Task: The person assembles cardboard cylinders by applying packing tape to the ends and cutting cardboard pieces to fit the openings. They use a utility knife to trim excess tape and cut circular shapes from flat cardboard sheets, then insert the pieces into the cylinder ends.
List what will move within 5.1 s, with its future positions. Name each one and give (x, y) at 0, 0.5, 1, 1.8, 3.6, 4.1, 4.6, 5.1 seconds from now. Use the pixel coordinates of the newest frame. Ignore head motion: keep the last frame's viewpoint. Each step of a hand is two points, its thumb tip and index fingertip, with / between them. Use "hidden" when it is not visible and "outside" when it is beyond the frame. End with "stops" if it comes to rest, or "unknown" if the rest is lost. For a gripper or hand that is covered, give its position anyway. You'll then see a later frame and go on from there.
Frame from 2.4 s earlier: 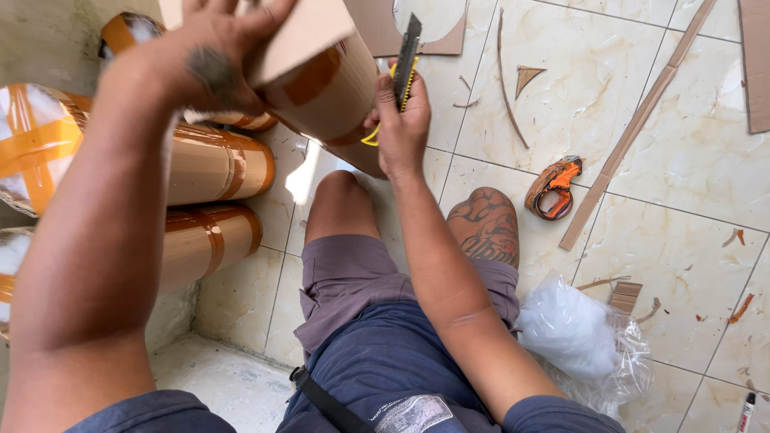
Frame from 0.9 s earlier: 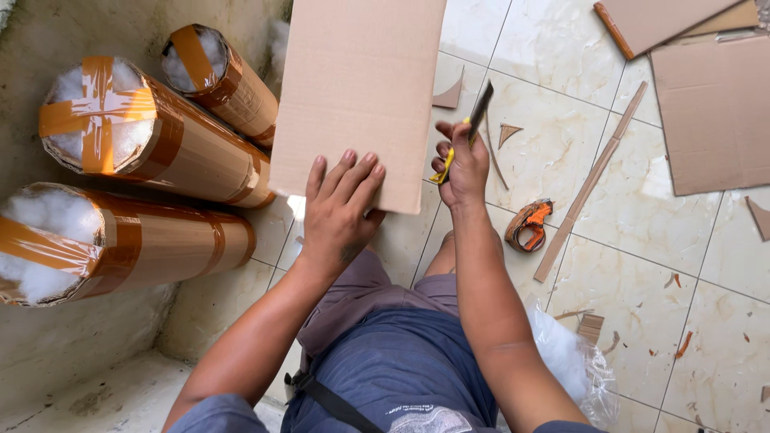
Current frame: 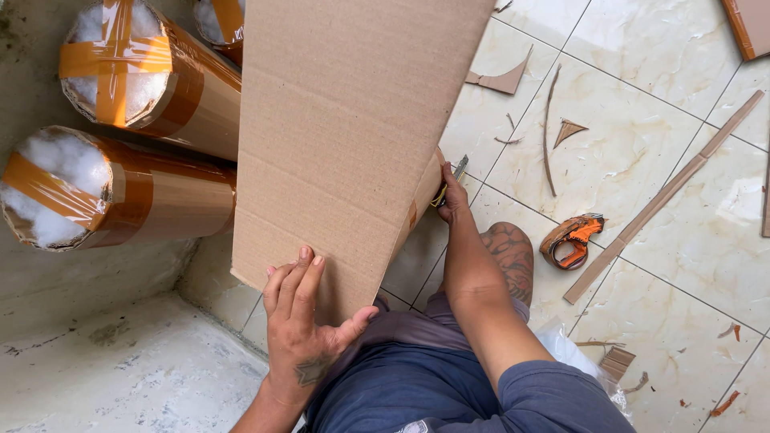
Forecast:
yellow utility knife: (448, 185) (684, 179) outside outside hidden (586, 150) (511, 125) (432, 154)
taped cardboard cylinder with dark contents: (423, 190) (509, 150) (631, 215) (561, 173) (417, 216) (459, 160) (448, 159) (441, 178)
rectangular cardboard sheet: (349, 138) (336, 94) (473, 94) (489, 128) (483, 133) stops
left hand: (374, 312)/(323, 263) (357, 232)/(331, 161) (409, 156)/(443, 154) (395, 163)/(434, 159) (444, 181)/(429, 128) (479, 212)/(463, 114) (484, 222)/(482, 141) (487, 212)/(492, 161)
right hand: (447, 145)/(428, 153) (702, 136)/(678, 144) outside (739, 199)/outside unknown

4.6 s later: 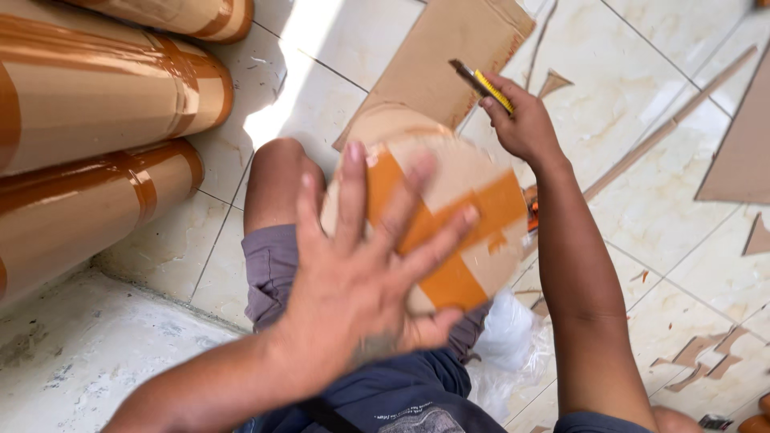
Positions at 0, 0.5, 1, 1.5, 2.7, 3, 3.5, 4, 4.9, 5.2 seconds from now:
yellow utility knife: (487, 89) (388, 103) (373, 107) (386, 100) (425, 123) (432, 141) (433, 151) hidden hidden hidden
taped cardboard cylinder with dark contents: (421, 204) (397, 168) (416, 205) (414, 208) (416, 177) (417, 165) (441, 189) (428, 212) (458, 236) (457, 235)
left hand: (464, 310)/(470, 211) (466, 283)/(479, 239) (407, 317)/(406, 290) (402, 320)/(402, 295) unknown
right hand: (484, 98)/(485, 70) (403, 96)/(389, 99) (373, 108)/(377, 107) (389, 109)/(379, 111) (440, 132)/(425, 113) (442, 155)/(434, 131) (429, 161)/(438, 134) (455, 175)/(428, 166) (373, 178)/(367, 164) (352, 184)/(356, 169)

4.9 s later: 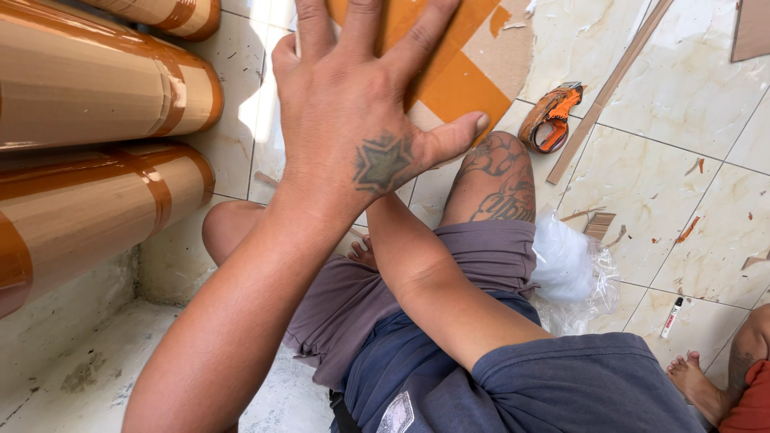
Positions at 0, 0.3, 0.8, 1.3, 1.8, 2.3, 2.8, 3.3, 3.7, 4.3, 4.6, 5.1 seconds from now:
yellow utility knife: hidden hidden (269, 126) (314, 124) (297, 107) (309, 113) (331, 138) (352, 149) (380, 162) (431, 107) (481, 54) outside
taped cardboard cylinder with dark contents: (451, 60) (446, 63) (433, 74) (284, 91) (292, 106) (293, 103) (294, 106) (296, 104) (312, 101) (350, 192) (341, 196) outside
left hand: (475, 124)/outside (481, 123)/outside (490, 122)/outside (476, 99)/outside (460, 106)/(455, 57) (454, 87)/(433, 12) (454, 82)/(431, 13) (460, 82)/(441, 3) (524, 105)/outside (354, 285)/(195, 223) (283, 300)/(246, 236) (183, 230)/(238, 150)
right hand: (369, 120)/(361, 113) (347, 120)/(349, 112) (332, 138)/(355, 120) (307, 131)/(331, 90) (268, 93)/(311, 59) (284, 110)/(315, 64) (319, 143)/(326, 96) (340, 145)/(356, 116) (372, 158)/(385, 146) (427, 91)/(371, 114) (420, 87)/(371, 104) outside

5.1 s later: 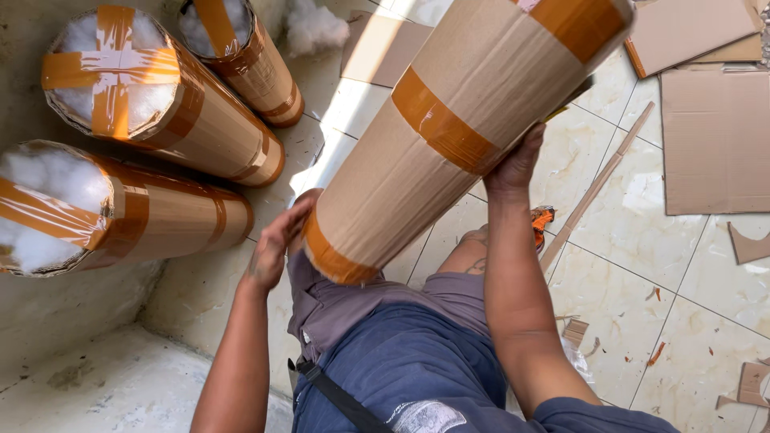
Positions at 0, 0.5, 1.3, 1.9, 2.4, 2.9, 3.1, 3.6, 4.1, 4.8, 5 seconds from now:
yellow utility knife: (563, 106) (434, 92) (414, 87) (479, 222) (499, 228) (468, 227) (432, 250) (372, 250) (369, 249) (376, 230) (383, 228)
taped cardboard cylinder with dark contents: (457, 126) (359, 63) (337, 91) (331, 97) stops
rectangular cardboard sheet: (440, 125) (440, 125) (440, 125) (430, 146) (434, 145) (391, 230) (375, 235) (365, 254) (366, 247) (366, 245) (359, 248)
left hand: (267, 234)/(307, 198) (294, 103)/(324, 68) (284, 136)/(289, 124) (405, 189)/(373, 213) (408, 184)/(389, 185) (364, 230)/(358, 221) (365, 217)/(361, 211) (345, 246)/(335, 247) (345, 242)/(345, 241) (347, 233)/(346, 224) (341, 233)/(341, 220)
right hand: (539, 130)/(518, 93) (378, 136)/(398, 67) (380, 105)/(403, 80) (457, 221)/(466, 224) (477, 229)/(485, 227) (458, 241)/(464, 213) (421, 262)/(428, 231) (408, 267)/(380, 237) (403, 267)/(373, 234) (410, 249)/(382, 215) (415, 250)/(387, 215)

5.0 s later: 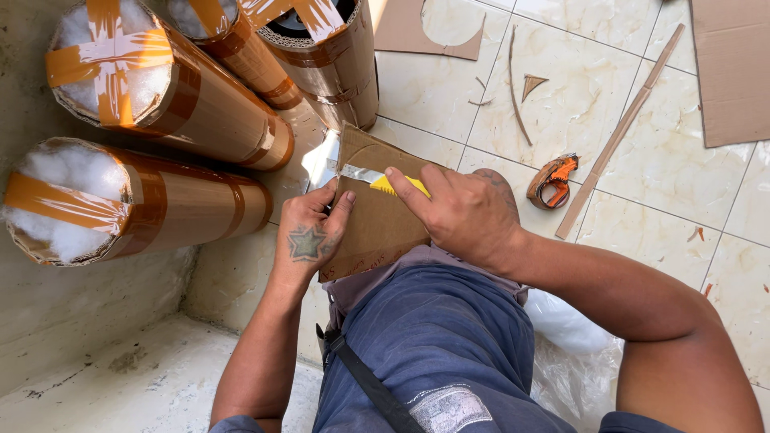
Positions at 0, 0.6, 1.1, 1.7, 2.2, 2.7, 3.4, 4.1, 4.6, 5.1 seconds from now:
yellow utility knife: (390, 183) (382, 179) (380, 175) (366, 186) (373, 192) (377, 190) (371, 198) (428, 157) (396, 160) (410, 226)
rectangular cardboard sheet: (373, 214) (387, 209) (383, 203) (372, 212) (371, 210) (379, 209) (375, 208) (386, 215) (379, 222) (411, 197)
small cardboard corner offcut: hidden hidden hidden hidden hidden hidden hidden (326, 190) (314, 201) (304, 212)
left hand: (350, 196)/(349, 184) (353, 197)/(349, 189) (343, 196)/(341, 191) (336, 188)/(328, 193) (330, 198)/(325, 212) (336, 206)/(329, 217) (332, 200)/(321, 196) (326, 203)/(317, 198) (310, 222)/(300, 201) (378, 231)/(373, 232)
right hand: (425, 202)/(392, 168) (420, 197)/(389, 164) (417, 193)/(386, 160) (404, 209)/(372, 175) (406, 210)/(376, 175) (413, 209)/(386, 177) (404, 220)/(378, 187) (421, 172)/(425, 158) (385, 169)/(389, 155) (435, 244)/(405, 212)

